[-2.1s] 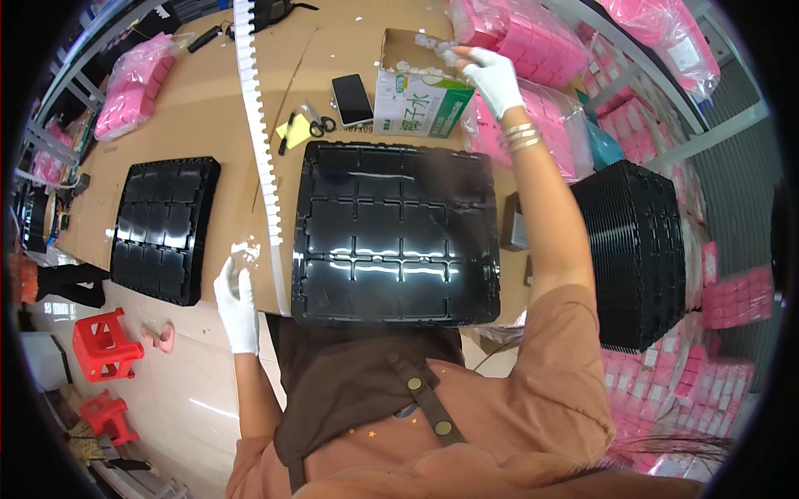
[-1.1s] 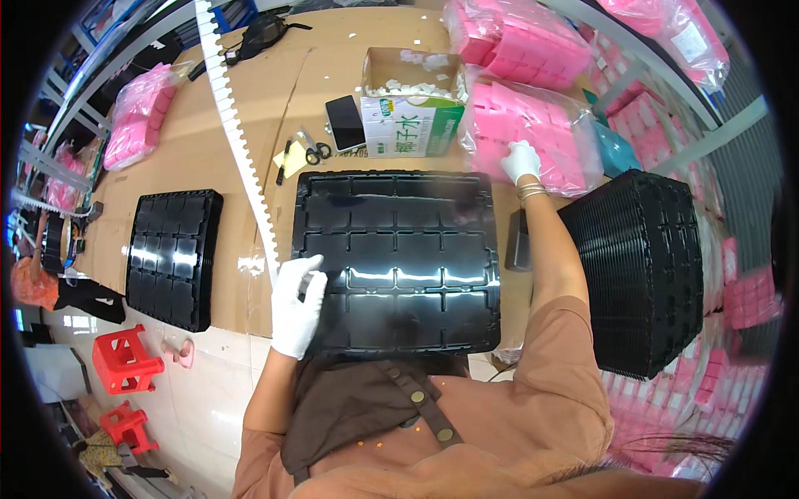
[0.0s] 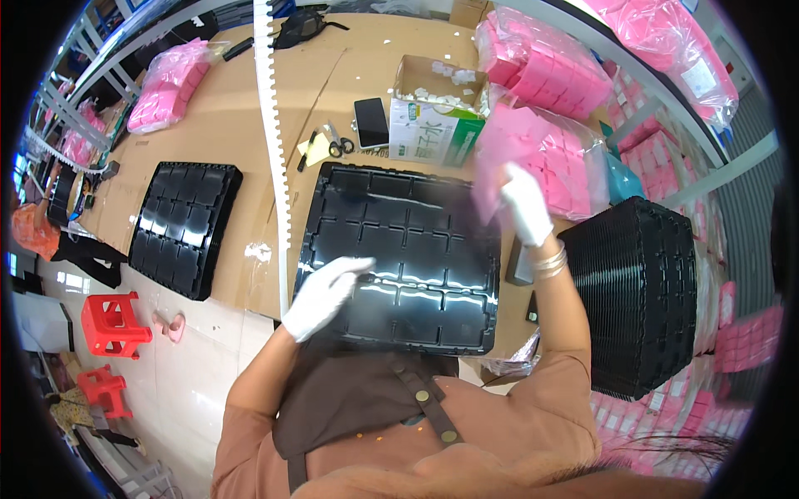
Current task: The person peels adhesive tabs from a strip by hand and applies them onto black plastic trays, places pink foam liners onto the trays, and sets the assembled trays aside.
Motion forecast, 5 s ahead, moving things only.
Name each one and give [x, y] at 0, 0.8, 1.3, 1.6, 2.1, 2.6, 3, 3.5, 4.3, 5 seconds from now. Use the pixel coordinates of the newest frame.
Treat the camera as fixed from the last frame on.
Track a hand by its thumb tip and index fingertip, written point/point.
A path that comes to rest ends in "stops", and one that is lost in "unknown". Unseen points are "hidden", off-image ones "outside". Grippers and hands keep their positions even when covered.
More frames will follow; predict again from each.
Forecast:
black plastic tray: [399, 256] [399, 256] [399, 256] [399, 256] [399, 256] [399, 256] [399, 256] [399, 256] [402, 255] [92, 215]
pink foam liner: [503, 156] [399, 227] [403, 242] [403, 254] [404, 253] [404, 253] [404, 253] [404, 253] [402, 253] [91, 218]
left hand: [355, 276]/[367, 258] [329, 256]/[316, 236] [319, 291]/[300, 253] [316, 297]/[301, 262] [302, 296]/[285, 267] [378, 208]/[358, 176] [369, 224]/[355, 204] [316, 323]/[331, 298] [313, 296]/[295, 273] [112, 328]/[100, 319]
right hand: [497, 182]/[490, 178] [471, 251]/[490, 238] [490, 291]/[500, 296] [481, 317]/[492, 323] [510, 295]/[529, 289] [446, 229]/[476, 200] [448, 240]/[480, 211] [464, 340]/[467, 316] [471, 328]/[502, 311] [417, 313]/[424, 291]

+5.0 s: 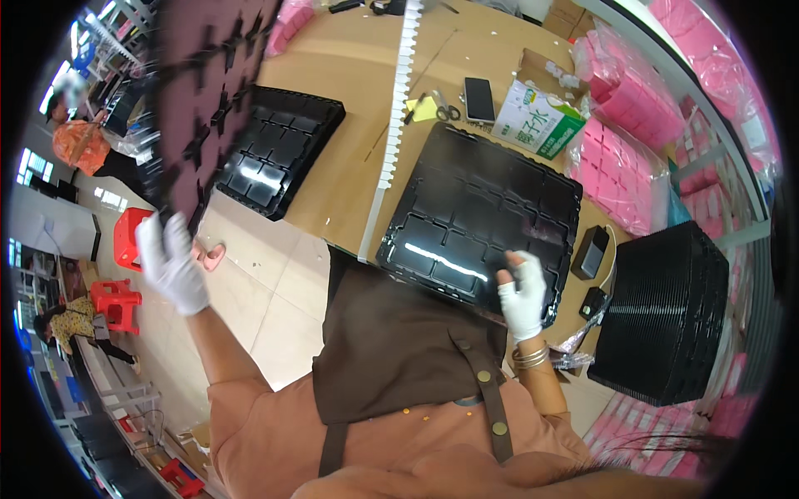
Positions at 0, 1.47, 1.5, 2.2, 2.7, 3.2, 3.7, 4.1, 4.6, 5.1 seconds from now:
black plastic tray: [200, 94] [269, 149] stops
white strip of adhesive tabs: [397, 119] [362, 112] [362, 112] [348, 112] [370, 124] [382, 128] [368, 139] [385, 128] [376, 138] [360, 121]
left hand: [178, 215]/[167, 202] [375, 163]/[381, 165] [375, 163]/[381, 164] [361, 174]/[370, 177] [384, 184]/[392, 188] [383, 161]/[391, 152] [371, 170]/[380, 165] [393, 180]/[402, 176] [414, 163]/[422, 165] [392, 169]/[389, 166]
right hand: [499, 275]/[510, 256] [395, 188]/[400, 188] [397, 189]/[401, 188] [463, 147]/[465, 149] [408, 193]/[412, 193] [430, 215]/[435, 215] [420, 262]/[419, 261] [423, 197]/[428, 197] [441, 192]/[444, 189] [573, 192]/[574, 193]

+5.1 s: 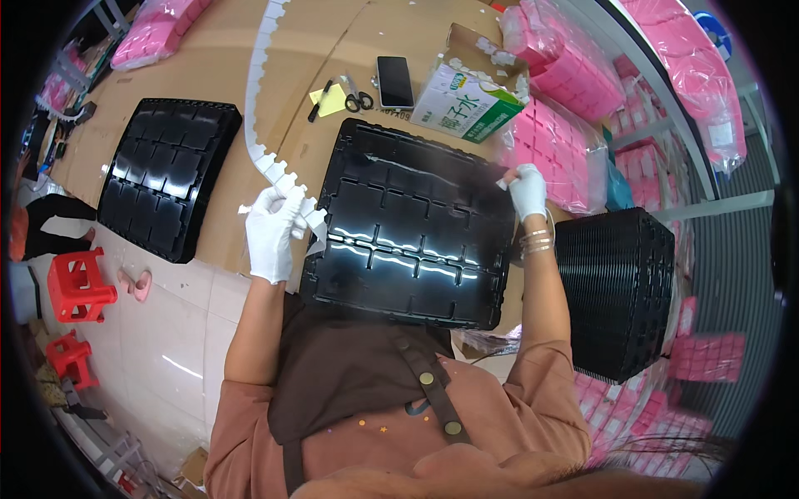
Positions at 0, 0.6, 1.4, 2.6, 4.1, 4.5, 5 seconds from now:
pink foam liner: hidden hidden hidden hidden [551, 151] [549, 148] [493, 183]
white strip of adhesive tabs: [253, 137] [275, 151] [282, 151] [286, 182] [304, 94] stops
left hand: [298, 189]/[295, 183] [319, 199]/[318, 189] [316, 205]/[320, 202] [307, 204]/[314, 199] [239, 247]/[235, 238] [248, 236]/[247, 228] [428, 204]/[435, 207]
right hand: [505, 176]/[506, 177] [503, 184]/[504, 188] [503, 179]/[502, 178] [364, 233]/[371, 230] [533, 109]/[534, 110] [523, 154]/[526, 155] [453, 219]/[453, 213]

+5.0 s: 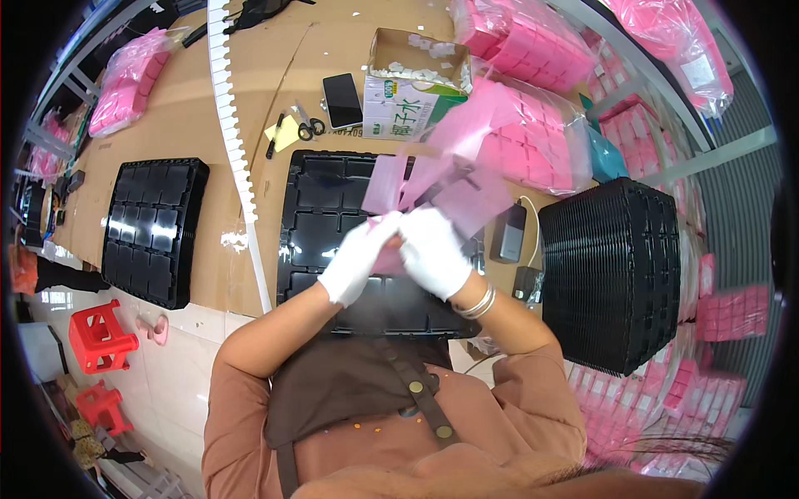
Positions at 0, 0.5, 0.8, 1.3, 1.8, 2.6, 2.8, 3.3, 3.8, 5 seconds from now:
black plastic tray: [375, 247] [375, 247] [375, 247] [375, 247] [375, 247] [375, 247] [375, 247] [375, 247] [377, 246] [153, 227]
pink foam liner: [443, 187] [376, 210] [380, 240] [385, 242] [385, 242] [385, 242] [385, 242] [385, 242] [380, 240] hidden
left hand: [380, 222]/[393, 221] [301, 231]/[317, 234] [311, 287]/[298, 262] [306, 281]/[290, 255] [297, 270]/[276, 243] [343, 196]/[329, 177] [334, 231]/[324, 202] [306, 335]/[314, 320] [278, 272]/[275, 268] [189, 258]/[182, 251]
right hand: [411, 231]/[411, 225] [461, 236]/[466, 240] [473, 284]/[470, 286] [470, 290]/[469, 293] [486, 260]/[504, 247] [432, 207]/[457, 180] [449, 234]/[461, 202] [459, 331]/[458, 315] [480, 290]/[487, 285] outside/[299, 498]

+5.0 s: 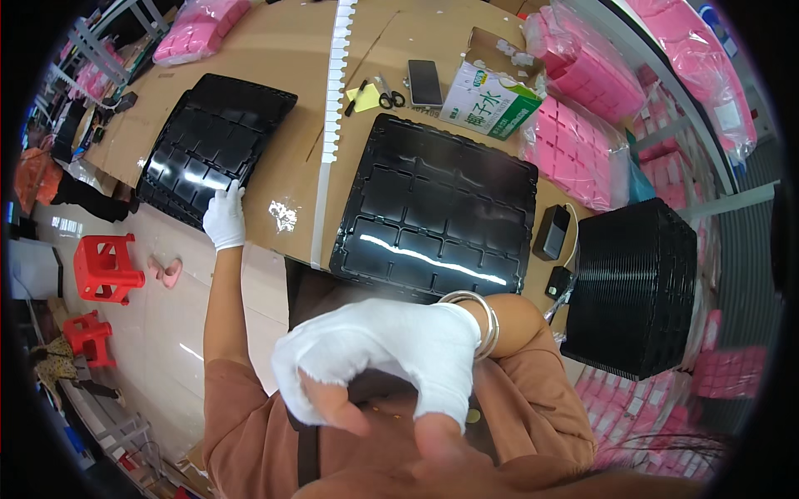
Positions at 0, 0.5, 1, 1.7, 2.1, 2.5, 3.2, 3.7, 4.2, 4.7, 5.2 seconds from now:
white strip of adhesive tabs: [332, 119] [332, 119] [332, 119] [332, 119] [333, 84] [295, 84] [269, 95] [252, 105] [277, 96] stops
left hand: [241, 189]/[235, 181] [231, 191]/[233, 184] [234, 181]/[231, 179] [233, 195]/[231, 184] [350, 130]/[351, 135] [347, 146]/[352, 153] [310, 152]/[319, 166] [319, 151]/[329, 161] [337, 154]/[346, 164] [329, 154]/[336, 161] [330, 155]/[339, 162]
right hand: [455, 473]/[364, 420] [342, 388]/[331, 361] [659, 430]/[666, 462] [494, 270]/[475, 269] [427, 216]/[427, 216] [365, 173]/[368, 173] [405, 132]/[406, 134] [508, 59]/[507, 53] [358, 183]/[363, 185] [374, 160]/[376, 158] [361, 183]/[365, 182]

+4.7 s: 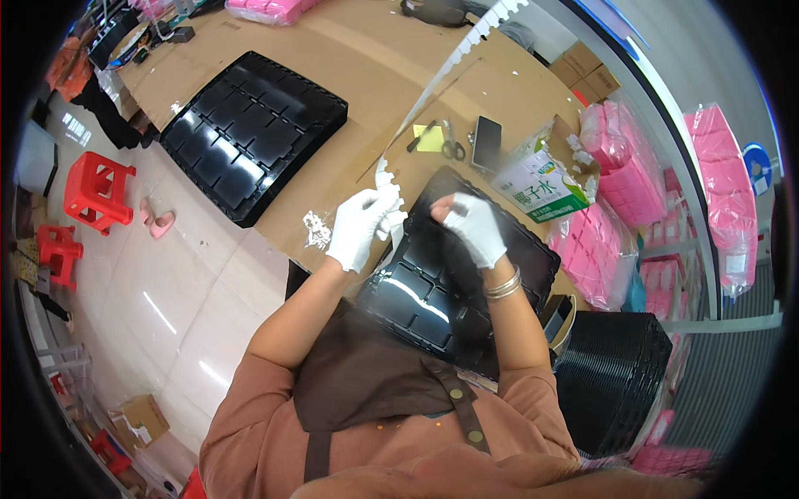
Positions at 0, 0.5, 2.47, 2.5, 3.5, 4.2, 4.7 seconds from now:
white strip of adhesive tabs: [393, 140] [392, 142] [388, 144] [388, 143] [390, 159] [446, 131] [355, 80]
blue tape reel: [612, 20] [612, 20] [612, 20] [612, 20] [612, 20] [612, 20] [617, 1]
left hand: [392, 194]/[395, 202] [392, 195]/[396, 203] [386, 197]/[391, 193] [386, 199]/[391, 195] [384, 201]/[388, 202] [391, 227]/[387, 231] [186, 347]/[187, 331]
right hand: [432, 216]/[433, 213] [414, 235]/[416, 234] [419, 231]/[418, 229] [419, 231]/[417, 229] [444, 213]/[447, 211] [478, 144]/[481, 140] [645, 37]/[644, 23]

